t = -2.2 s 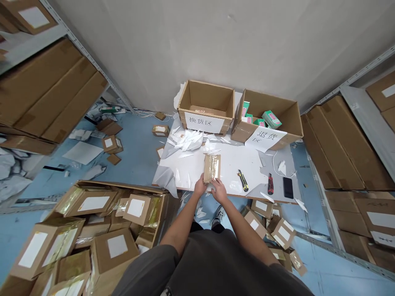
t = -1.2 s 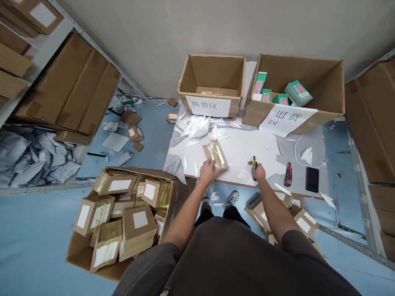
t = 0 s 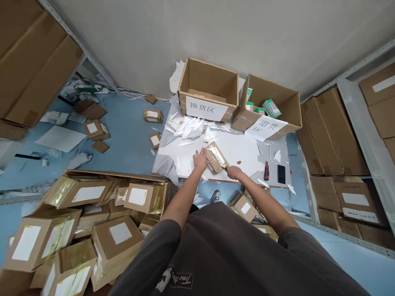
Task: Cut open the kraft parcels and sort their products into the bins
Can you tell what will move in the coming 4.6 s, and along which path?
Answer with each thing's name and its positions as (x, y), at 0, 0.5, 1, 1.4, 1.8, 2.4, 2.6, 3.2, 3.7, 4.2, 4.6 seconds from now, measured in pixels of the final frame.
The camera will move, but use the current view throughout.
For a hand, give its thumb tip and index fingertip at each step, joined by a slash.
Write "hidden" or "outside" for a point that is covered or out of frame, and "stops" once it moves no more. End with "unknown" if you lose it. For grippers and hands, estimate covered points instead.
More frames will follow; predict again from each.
yellow and black utility knife: (227, 169) (240, 178) (232, 171) (231, 166) (231, 169) (228, 176) (228, 178) (239, 176) (235, 171) (236, 165) (237, 177)
left hand: (212, 160)/(207, 148) (213, 172)/(221, 165) (218, 171)/(221, 164) (219, 172)/(220, 164) (219, 173)/(222, 166) (219, 174)/(222, 167) (218, 175)/(222, 165) (220, 164)/(224, 159) (221, 166)/(223, 161) (222, 166)/(223, 161) (219, 166)/(219, 157)
right hand: (229, 174)/(226, 171) (239, 177)/(238, 175) (231, 171)/(230, 171) (230, 168)/(230, 169) (230, 169)/(230, 173) (228, 174)/(227, 177) (229, 177)/(228, 181) (236, 175)/(234, 175) (234, 173)/(233, 170) (237, 168)/(236, 164) (233, 172)/(233, 176)

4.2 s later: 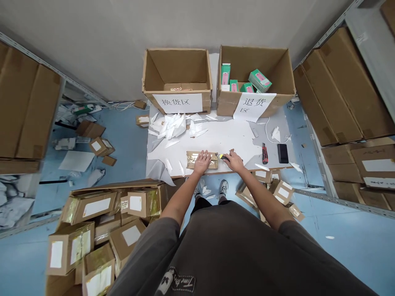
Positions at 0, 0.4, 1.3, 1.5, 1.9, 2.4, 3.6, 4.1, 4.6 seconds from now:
small taped kraft parcel: (202, 160) (203, 161) (189, 156) stops
yellow and black utility knife: (225, 157) (227, 170) (209, 152) (208, 154) (210, 151) (207, 154) (216, 161) (211, 154) (208, 155)
left hand: (211, 161)/(212, 155) (207, 162)/(206, 152) (190, 167)/(194, 160) (191, 167)/(197, 163) (197, 163)/(196, 154) (198, 164)/(196, 153) (195, 155)/(197, 147) (196, 154)/(197, 149) (196, 155)/(198, 153)
right hand: (226, 160)/(225, 156) (221, 165)/(224, 169) (202, 157)/(208, 154) (202, 160)/(206, 156) (204, 147)/(206, 151) (207, 156)/(208, 156) (213, 160)/(216, 164) (209, 157)/(210, 154) (208, 158)/(208, 155)

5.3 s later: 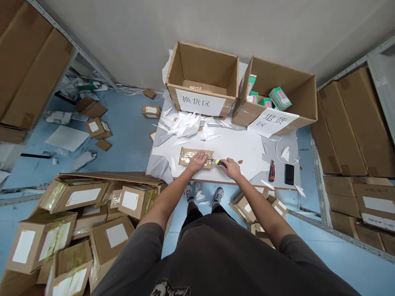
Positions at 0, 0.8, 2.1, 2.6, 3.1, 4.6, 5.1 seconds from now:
small taped kraft parcel: (196, 158) (196, 159) (199, 156) (205, 158) (193, 160) stops
yellow and black utility knife: (221, 163) (221, 158) (220, 159) (218, 167) (210, 168) (194, 149) (193, 148)
left hand: (206, 161)/(208, 157) (206, 157)/(207, 155) (199, 165)/(190, 157) (198, 166)/(198, 165) unknown
right hand: (219, 165)/(220, 162) (222, 161)/(222, 157) (212, 156)/(218, 159) (211, 166)/(216, 168) (202, 167)/(205, 168) (195, 157)/(196, 151) (194, 159)/(195, 151)

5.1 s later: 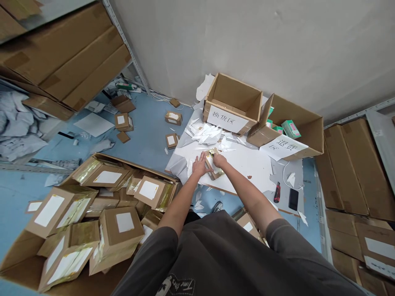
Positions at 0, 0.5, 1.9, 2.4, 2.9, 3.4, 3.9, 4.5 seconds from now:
yellow and black utility knife: (213, 155) hidden (234, 181) (231, 175) (233, 177) (233, 179) (233, 176) (234, 175)
left hand: (214, 170)/(206, 153) (214, 169)/(206, 153) (216, 174)/(222, 168) (218, 174)/(222, 169) (218, 175)/(224, 167) (220, 170)/(225, 162) stops

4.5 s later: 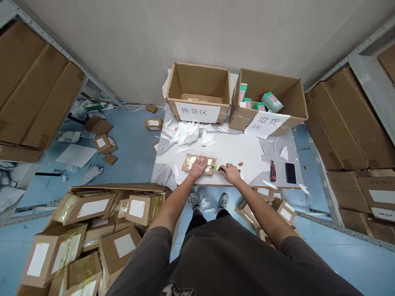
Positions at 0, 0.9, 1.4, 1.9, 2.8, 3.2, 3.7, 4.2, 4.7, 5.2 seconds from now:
yellow and black utility knife: (221, 169) (222, 160) (232, 162) (215, 157) (214, 156) (217, 167) (216, 168) (218, 177) (221, 170) (218, 167)
left hand: (207, 165)/(208, 160) (207, 165)/(209, 161) (207, 166)/(207, 158) (193, 169)/(189, 159) (199, 173)/(202, 166) (203, 172)/(204, 162) (204, 174)/(204, 164) (203, 174)/(204, 163) (205, 166)/(207, 157) (203, 165)/(206, 158)
right hand: (219, 170)/(220, 168) (222, 161)/(220, 159) (228, 163)/(228, 163) (208, 156)/(211, 156) (208, 159)/(213, 158) (215, 166)/(217, 170) (213, 168)/(217, 172) (211, 174)/(217, 178) (221, 169)/(220, 172) (216, 168)/(218, 166)

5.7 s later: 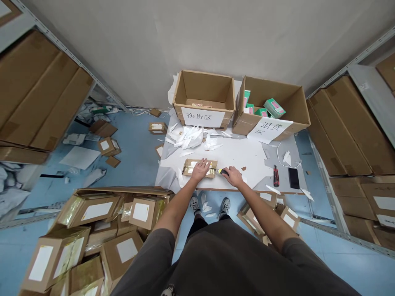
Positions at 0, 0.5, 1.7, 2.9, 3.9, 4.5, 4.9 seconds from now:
small taped kraft parcel: (199, 169) (199, 169) (198, 168) (202, 168) (185, 169) (189, 170) (189, 170)
yellow and black utility knife: (223, 172) (223, 170) (220, 170) (243, 169) (243, 176) stops
left hand: (208, 169)/(210, 163) (208, 169)/(210, 164) (208, 166)/(211, 162) (199, 169)/(198, 160) (181, 177)/(185, 175) (185, 181)/(185, 181) (183, 176)/(184, 178)
right hand: (221, 173)/(222, 170) (221, 172)/(221, 169) (221, 172)/(222, 170) (239, 169)/(237, 168) (192, 170)/(197, 156) (198, 172)/(200, 167) (196, 173)/(200, 167)

